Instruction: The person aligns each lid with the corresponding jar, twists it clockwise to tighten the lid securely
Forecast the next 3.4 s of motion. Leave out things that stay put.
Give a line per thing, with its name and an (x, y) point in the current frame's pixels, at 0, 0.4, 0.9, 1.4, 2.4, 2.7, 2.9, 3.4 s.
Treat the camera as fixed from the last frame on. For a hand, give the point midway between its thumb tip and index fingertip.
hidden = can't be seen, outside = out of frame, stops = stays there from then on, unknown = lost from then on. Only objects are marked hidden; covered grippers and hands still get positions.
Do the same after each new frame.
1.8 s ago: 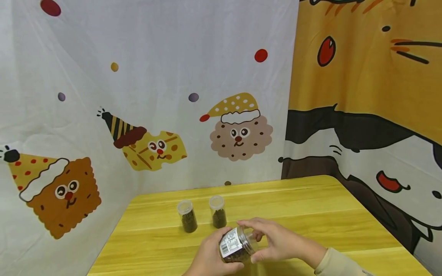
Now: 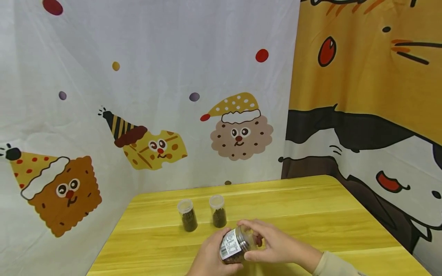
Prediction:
wide clear jar with white label and brown contents: (235, 246) (235, 246) (239, 249) (243, 249) (249, 233) (253, 228) (254, 225) (250, 226)
wide clear screw lid: (249, 238) (249, 237) (249, 239) (249, 239) (251, 224) (255, 220) (255, 217) (250, 214)
left hand: (239, 247) (239, 247) (244, 250) (250, 246) (255, 232) (258, 229) (257, 226) (247, 232)
right hand: (242, 240) (242, 238) (243, 239) (245, 238) (256, 227) (261, 224) (263, 222) (269, 221)

